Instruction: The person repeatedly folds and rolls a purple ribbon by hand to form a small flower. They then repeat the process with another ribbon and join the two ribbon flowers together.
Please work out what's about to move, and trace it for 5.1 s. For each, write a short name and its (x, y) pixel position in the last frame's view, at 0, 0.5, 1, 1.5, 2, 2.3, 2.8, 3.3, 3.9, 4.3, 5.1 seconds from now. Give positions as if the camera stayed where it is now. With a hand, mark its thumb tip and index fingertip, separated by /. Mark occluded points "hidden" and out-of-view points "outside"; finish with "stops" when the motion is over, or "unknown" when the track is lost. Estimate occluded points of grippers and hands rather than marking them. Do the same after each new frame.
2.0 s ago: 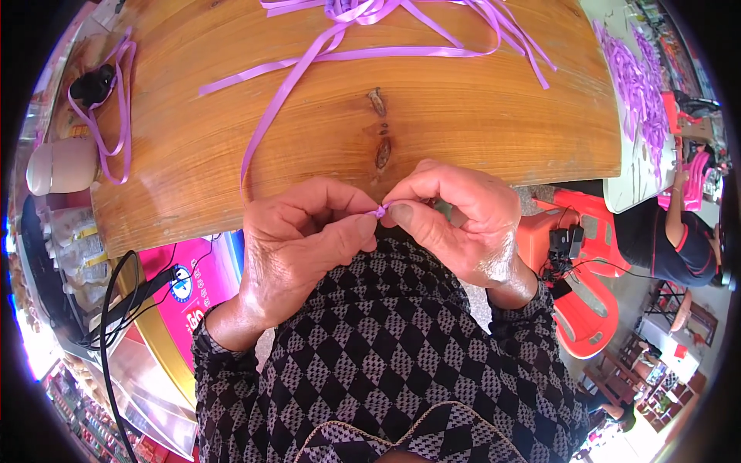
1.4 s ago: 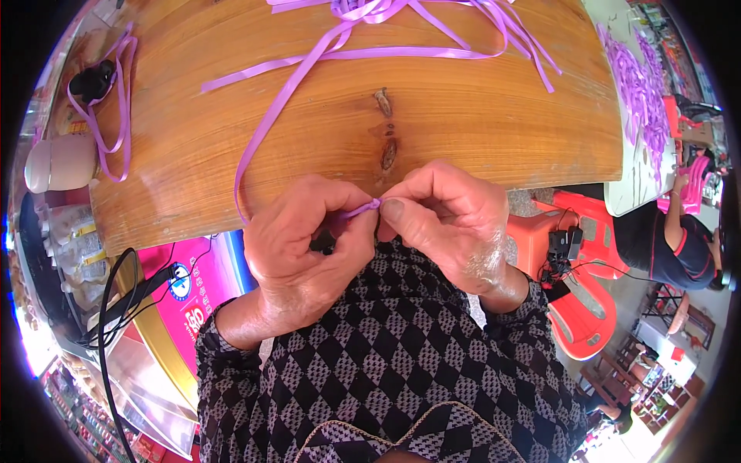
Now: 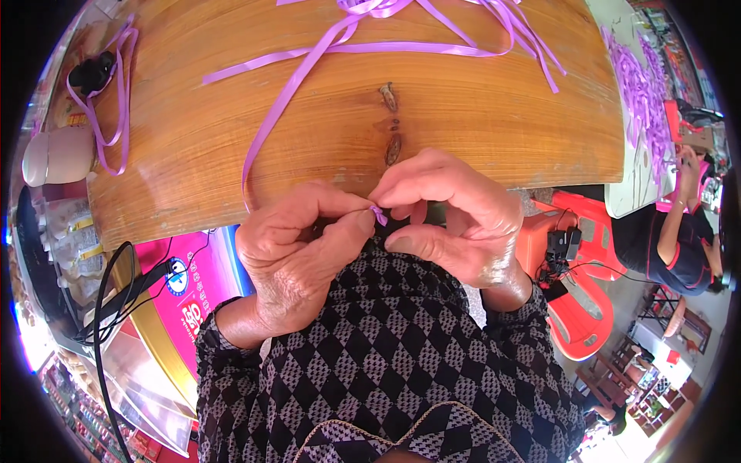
purple satin ribbon strip: (251, 156) (254, 157) (255, 155) (258, 150) (258, 154) (259, 152) (282, 138) (278, 145) (272, 152) (272, 153) (261, 163)
left hand: (362, 217)/(366, 211) (365, 216)/(374, 213) (374, 221)/(375, 223) (374, 212)/(378, 212) (360, 218)/(366, 216) (359, 220)/(365, 216) (382, 224)/(381, 200) (365, 225)/(368, 212) (362, 234)/(360, 224) (365, 232)/(365, 224) (348, 242)/(348, 237)
right hand: (392, 246)/(391, 209) (389, 231)/(401, 214) (388, 237)/(399, 221) (387, 221)/(395, 204) (377, 239)/(389, 212) (377, 239)/(389, 211) (390, 220)/(393, 185) (386, 227)/(388, 207) (394, 228)/(394, 217) (379, 243)/(393, 221) (405, 247)/(399, 201)

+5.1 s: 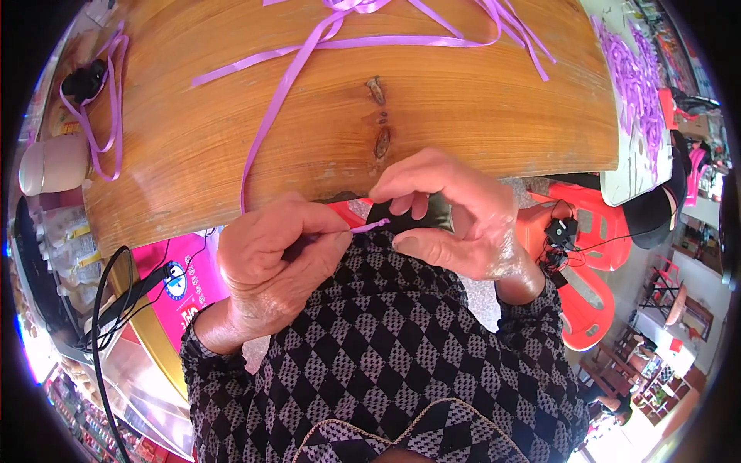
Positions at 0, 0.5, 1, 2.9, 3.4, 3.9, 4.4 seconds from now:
purple satin ribbon strip: (251, 160) (261, 141) (263, 128) (221, 93) (221, 98) (163, 158) (206, 171)
left hand: (340, 236)/(340, 231) (351, 249)/(352, 244) (332, 258)/(326, 253) (440, 170)/(440, 134) (341, 159)/(336, 163) (286, 114)/(322, 111) (399, 216)/(401, 173)
right hand: (398, 239)/(389, 193) (397, 250)/(381, 219) (385, 221)/(376, 182) (450, 144)/(471, 122) (471, 141)/(481, 130) (437, 159)/(431, 148) (403, 166)/(413, 146)

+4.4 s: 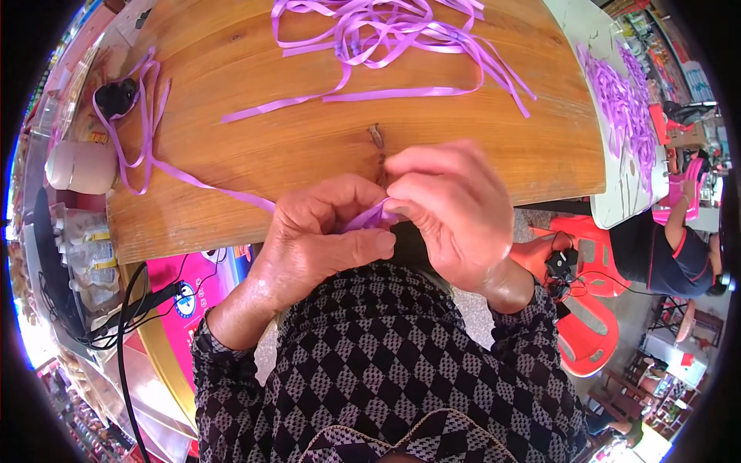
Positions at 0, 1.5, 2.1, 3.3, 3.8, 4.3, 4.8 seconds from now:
purple satin ribbon strip: (237, 194) (226, 206) (231, 208) (232, 211) (234, 211) stops
left hand: (391, 240)/(393, 205) (354, 208)/(364, 216) (353, 196)/(362, 196) (355, 203)/(359, 192) (355, 204)/(360, 196) (352, 201)/(357, 193) (358, 216)/(360, 208)
right hand: (394, 199)/(401, 182) (376, 227)/(379, 199) (376, 221)/(388, 198) (377, 224)/(385, 202) (382, 220)/(386, 206) (370, 233)/(385, 212) (381, 229)/(382, 217)

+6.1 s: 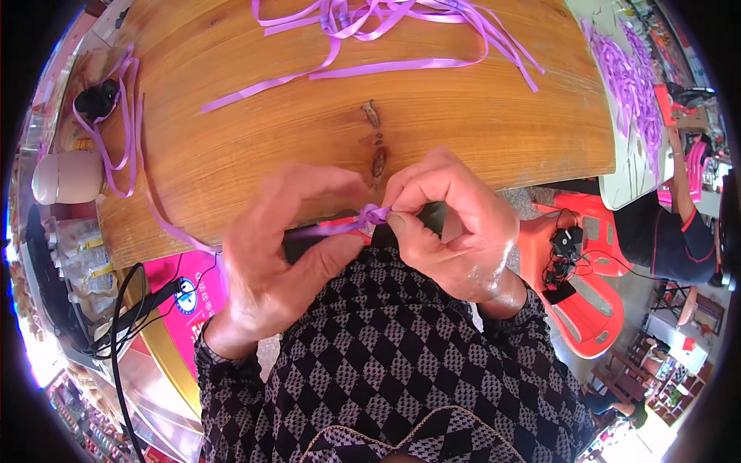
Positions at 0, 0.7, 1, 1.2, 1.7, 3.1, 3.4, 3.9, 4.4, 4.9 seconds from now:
purple satin ribbon strip: (208, 248) (385, 208) (385, 215) (386, 218) (388, 226) (399, 238) (406, 229) (392, 252) (396, 243) (395, 241)
left hand: (356, 233)/(348, 181) (382, 214)/(374, 195) (376, 224)/(375, 210) (378, 227)/(379, 216) (375, 230)/(379, 220) (385, 238)/(386, 232) (390, 229)/(391, 227) (373, 254)/(372, 249) (381, 249)/(383, 242) (380, 251)/(384, 235)
right hand: (402, 212)/(408, 203) (411, 202)/(418, 196) (409, 204)/(413, 201) (405, 217)/(410, 211) (407, 224)/(410, 216) (417, 233)/(423, 222) (402, 255)/(405, 200) (403, 256)/(409, 240) (400, 264)/(396, 229) (398, 265)/(395, 228)

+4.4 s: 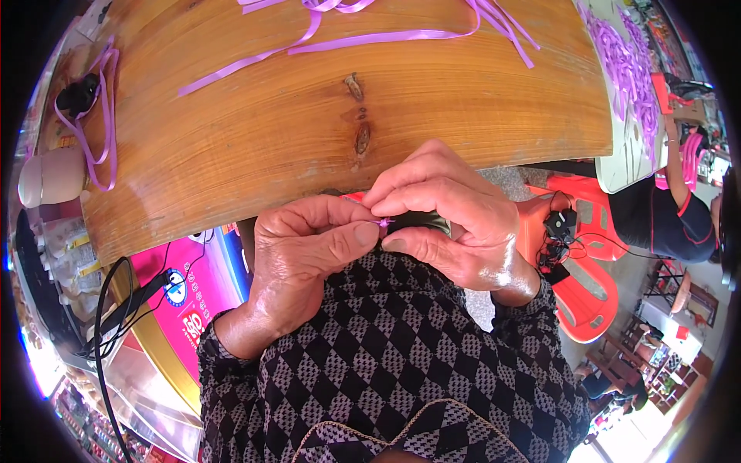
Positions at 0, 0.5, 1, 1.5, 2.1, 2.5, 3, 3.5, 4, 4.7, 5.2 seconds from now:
purple satin ribbon strip: (383, 223) (382, 222) (383, 244) (382, 225) (387, 226) (382, 221) (387, 229) (383, 235) (383, 248) (380, 291) (395, 319)
left hand: (367, 231)/(370, 222) (366, 233)/(370, 215) (374, 251)/(373, 244) (363, 231)/(366, 218) (372, 229)/(372, 223) (368, 221)/(368, 225) (377, 236)/(373, 235) (376, 243)/(370, 243) (371, 257)/(365, 256) (368, 294)/(367, 285) (382, 325)/(374, 313)
right hand: (388, 246)/(382, 208) (385, 247)/(381, 207) (392, 238)/(396, 230) (395, 230)/(394, 200) (401, 215)/(400, 213) (398, 220)/(394, 211) (406, 213)/(402, 216) (391, 234)/(380, 219) (417, 231)/(402, 224) (395, 288)/(405, 285) (411, 323)/(423, 318)

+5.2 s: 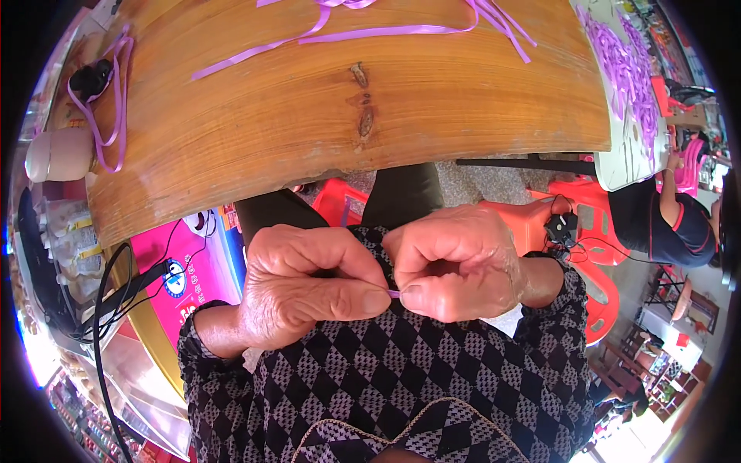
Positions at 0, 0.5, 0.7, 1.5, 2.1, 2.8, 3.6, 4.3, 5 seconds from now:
purple satin ribbon strip: (394, 294) (357, 189) (344, 198) (363, 190) (369, 162) (369, 133) (351, 104) (260, 109) (300, 104)
left hand: (381, 299)/(373, 288) (306, 236)/(311, 229) (314, 217)/(325, 214) (268, 219)/(274, 216) (186, 237)/(189, 240) (135, 200)/(142, 198) (126, 144)/(143, 128) (155, 200)/(159, 158) (257, 194)/(275, 172)
right hand: (410, 298)/(422, 294) (501, 162)/(502, 165) (485, 134)/(483, 118) (451, 185)/(464, 158) (581, 118)/(581, 107) (623, 134)/(622, 125) (551, 89)/(543, 78) (355, 143)/(333, 119) (279, 207)/(279, 204)

